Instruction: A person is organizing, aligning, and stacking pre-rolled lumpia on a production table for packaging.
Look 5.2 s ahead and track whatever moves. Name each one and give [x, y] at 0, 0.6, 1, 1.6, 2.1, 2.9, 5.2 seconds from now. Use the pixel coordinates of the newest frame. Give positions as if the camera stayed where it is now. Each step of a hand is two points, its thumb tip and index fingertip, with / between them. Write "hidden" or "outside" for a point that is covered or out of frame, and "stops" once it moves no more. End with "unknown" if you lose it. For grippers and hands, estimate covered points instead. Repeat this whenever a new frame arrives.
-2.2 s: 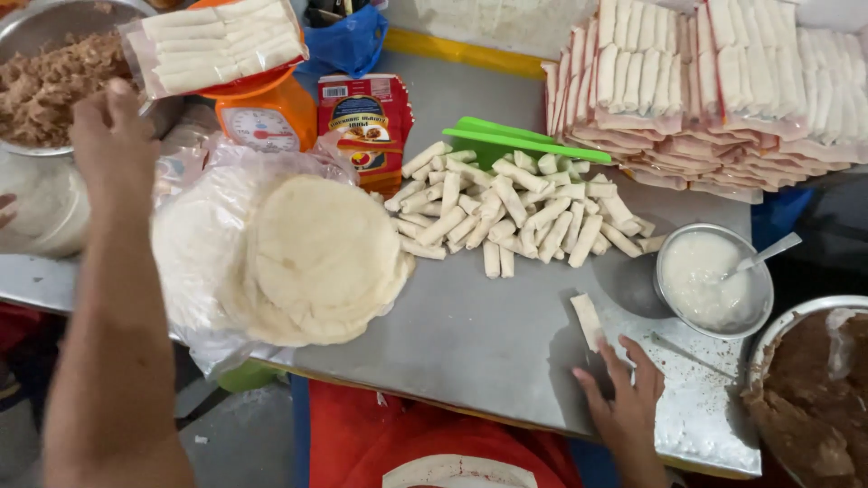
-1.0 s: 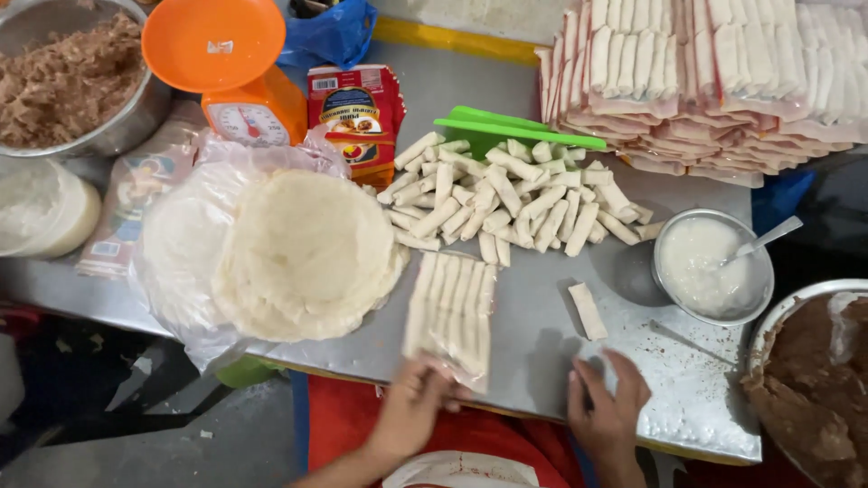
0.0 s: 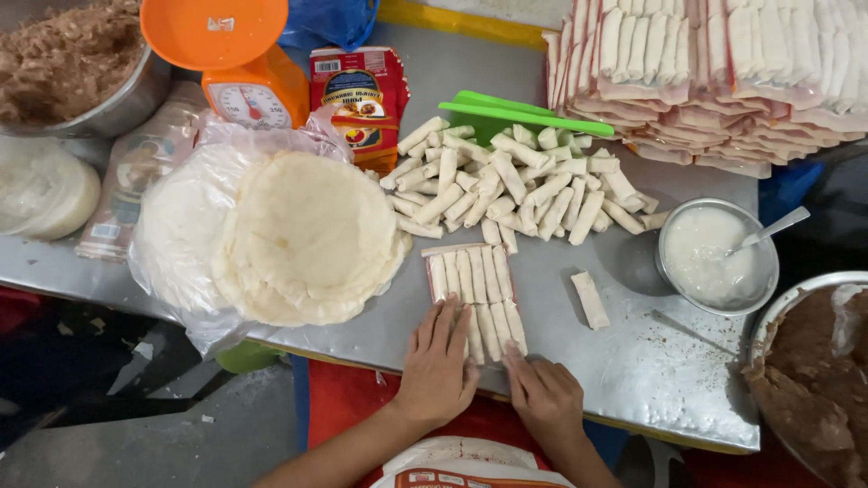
filled plastic pack of lumpia: [475, 304] [474, 300] [476, 301] [476, 305] [477, 303] [476, 305] [209, 13]
lumpia roll: [590, 300] [590, 300] [590, 300] [588, 300] [523, 397] hidden hidden
lumpia roll: [515, 327] [517, 326] [517, 323] [542, 251] stops
left hand: [473, 360]/[468, 308] [503, 338]/[486, 289] [495, 339]/[491, 295] [495, 343]/[491, 296] [495, 347]/[492, 293] [498, 357]/[494, 309] [118, 7]/[114, 16]
right hand: [508, 360]/[508, 345] [513, 366]/[512, 353] [513, 367]/[520, 356] [599, 316]/[612, 300] [536, 430]/[531, 405] [495, 374]/[505, 311] [587, 359]/[599, 341]

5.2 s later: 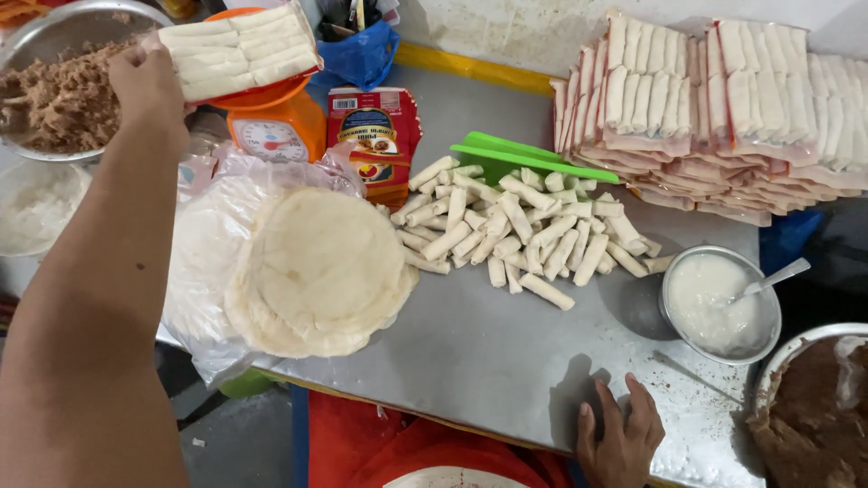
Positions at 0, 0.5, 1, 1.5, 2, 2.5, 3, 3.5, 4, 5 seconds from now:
filled plastic pack of lumpia: [236, 54] [236, 53] [238, 53] [399, 73] [660, 69] [655, 77] stops
green plastic sheet: [529, 164] [529, 164] [529, 164] [529, 164] [529, 164] [536, 160] [512, 311] [500, 346] stops
lumpia roll: [547, 291] [547, 291] [547, 291] [547, 291] [547, 291] [542, 290] [653, 361] [463, 366] [467, 387] [487, 386]
lumpia roll: hidden hidden hidden hidden hidden hidden hidden [435, 248] [475, 373] [491, 374]
lumpia roll: hidden hidden hidden hidden hidden hidden hidden hidden [552, 263] [496, 354]
left hand: [153, 48]/[147, 55] [70, 80]/[111, 91] [160, 49]/[181, 70] outside [666, 124]/[669, 134] [473, 168]/[480, 158] [464, 363]/[474, 352] [433, 266]/[437, 241] [471, 408]/[478, 363] [490, 390]/[498, 353]
right hand: [588, 402]/[601, 384] [589, 402]/[601, 384] [591, 403]/[602, 385] [580, 399]/[593, 382] [584, 405]/[597, 390] [552, 311]/[561, 290] [641, 382]/[656, 359] [491, 375]/[471, 359] [534, 263]/[549, 256] [553, 328]/[556, 322]

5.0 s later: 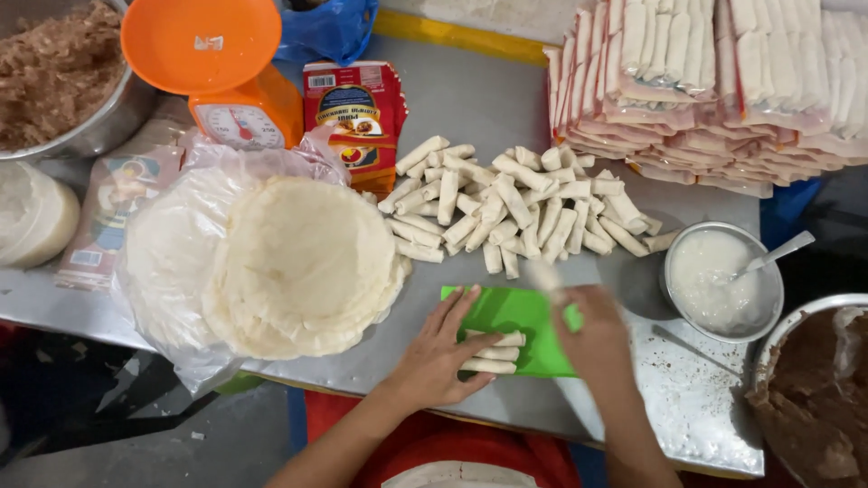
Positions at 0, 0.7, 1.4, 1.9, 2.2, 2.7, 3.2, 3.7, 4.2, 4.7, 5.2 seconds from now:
lumpia roll: [498, 339] [487, 356] stops
lumpia roll: [545, 278] [490, 332] [488, 342] stops
lumpia roll: hidden [561, 273] [477, 321] [488, 326] [496, 330] stops
lumpia roll: [419, 251] [419, 251] [419, 251] [434, 279] [526, 300] [537, 301] [535, 311] [593, 325] [562, 331] [509, 314] [479, 301]
lumpia roll: [415, 235] [415, 235] [415, 235] [428, 255] [502, 283] [573, 302] [573, 302] [573, 302] [573, 302] [573, 302] [574, 293]
left hand: [494, 377]/[500, 338] [501, 384]/[500, 327] [498, 383]/[499, 331] [499, 389]/[493, 320] [503, 388]/[497, 317] [506, 390]/[497, 316] [507, 390]/[500, 318] [513, 396]/[508, 315] [517, 397]/[512, 325] [521, 381]/[499, 299] [448, 210]/[425, 183]
right hand: [555, 309]/[558, 303] [568, 276]/[578, 265] [524, 318]/[496, 303] [458, 288]/[453, 283] [556, 302]/[544, 292] [565, 313]/[562, 296] [561, 319]/[556, 302] [596, 352]/[602, 327] [585, 348]/[576, 326] [524, 336]/[532, 294] [598, 305]/[598, 283]

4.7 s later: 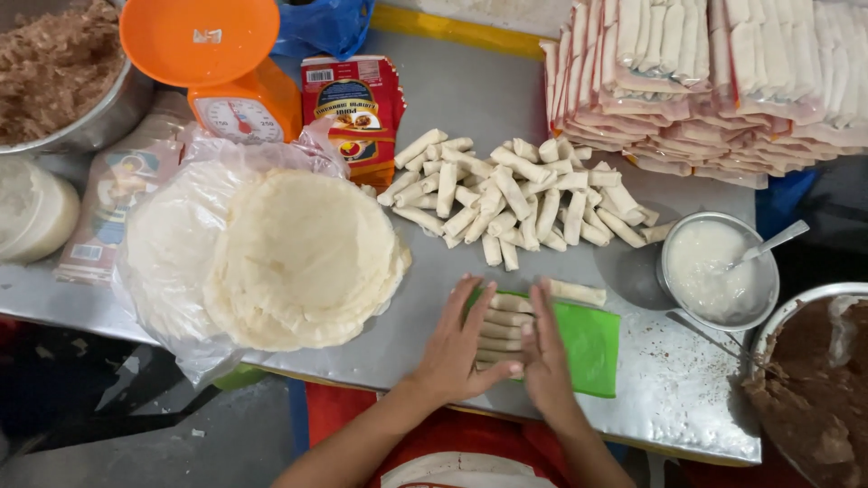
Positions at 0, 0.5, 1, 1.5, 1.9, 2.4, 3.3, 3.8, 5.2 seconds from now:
lumpia roll: [509, 302] [482, 293] stops
lumpia roll: [575, 291] [573, 284] [575, 293] [558, 382] stops
lumpia roll: hidden [433, 200] [521, 276] [533, 327] [541, 364] [536, 357] stops
lumpia roll: hidden hidden hidden hidden [536, 237] [553, 344] [535, 338] [520, 352] [520, 352]
lumpia roll: hidden hidden hidden hidden hidden hidden [543, 321] [544, 330] [522, 338]
lumpia roll: hidden hidden hidden hidden hidden hidden [552, 305] [557, 317] [529, 327]
left hand: [521, 370]/[498, 289] [447, 203]/[424, 176] [498, 296]/[505, 271] [529, 372]/[538, 368] [528, 379]/[541, 357] [544, 384]/[551, 329] [532, 304]/[540, 298] [528, 307]/[541, 308] [549, 413]/[555, 324]
right hand: [523, 326]/[531, 285] [597, 296]/[596, 274] [590, 303]/[593, 295] [549, 370]/[537, 364] [536, 252]/[540, 235] [576, 252]/[580, 243] [555, 338]/[564, 337] [556, 356]/[556, 349] [576, 344]/[558, 320]

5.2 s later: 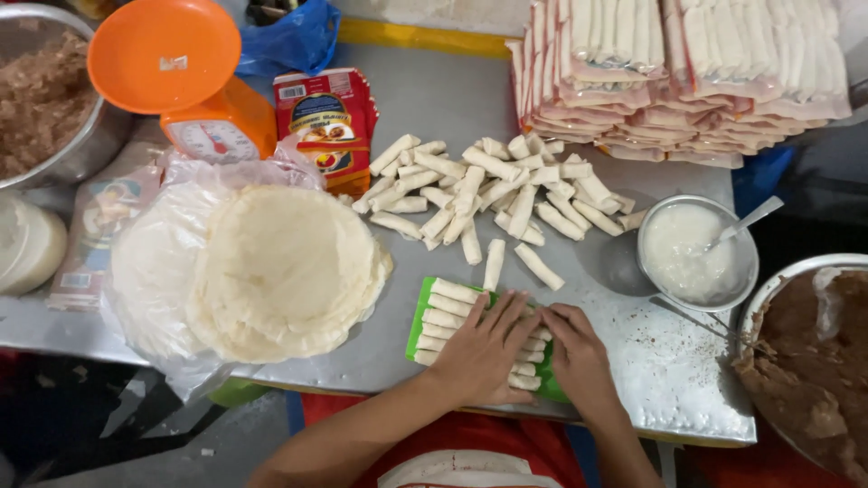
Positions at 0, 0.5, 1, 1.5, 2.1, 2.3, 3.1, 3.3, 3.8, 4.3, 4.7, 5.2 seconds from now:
green plastic sheet: [491, 340] [491, 340] [491, 340] [491, 340] [491, 340] [491, 340] [524, 343] [539, 349] [511, 359] [485, 330] [543, 376] [689, 300]
red printed plastic lumpia bag: [323, 127] [323, 127] [323, 119] [423, 236] [423, 384] [405, 385] [357, 306] [386, 307] [398, 287] [442, 304] [525, 404] [465, 385]
lumpia roll: [538, 331] [494, 295] [510, 304] [510, 304] [510, 304] [510, 304] hidden hidden hidden hidden hidden hidden
left hand: [535, 404]/[533, 315] [468, 320]/[454, 258] [334, 187]/[338, 179] [440, 281]/[445, 277] [446, 324]/[415, 336] [447, 337]/[415, 338] [396, 301]/[411, 287] [427, 305]/[436, 294] [457, 312]/[471, 301] [498, 338]/[513, 327] [494, 402]/[502, 345] [507, 386]/[512, 360]
right hand: [558, 333]/[539, 311] [508, 323]/[513, 283] [561, 332]/[576, 294] [508, 362]/[546, 301] [493, 383]/[487, 371] [490, 365]/[481, 356] [510, 382]/[536, 317] [519, 377]/[544, 329] [487, 400]/[519, 323] [490, 395]/[537, 310] [578, 386]/[556, 355] [680, 362]/[722, 353]

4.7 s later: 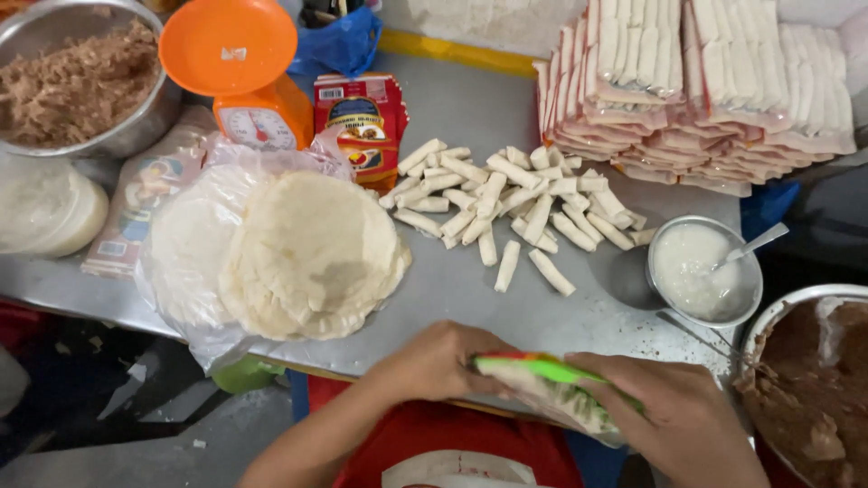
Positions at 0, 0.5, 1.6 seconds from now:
green plastic sheet: [559, 373] [701, 317] [523, 324]
red printed plastic lumpia bag: [545, 390] [499, 362] [231, 31]
left hand: [508, 396]/[519, 342] [525, 377]/[530, 354] [150, 19]/[155, 37]
right hand: [591, 385]/[571, 355] [688, 377]/[730, 372] [585, 361]/[595, 364]

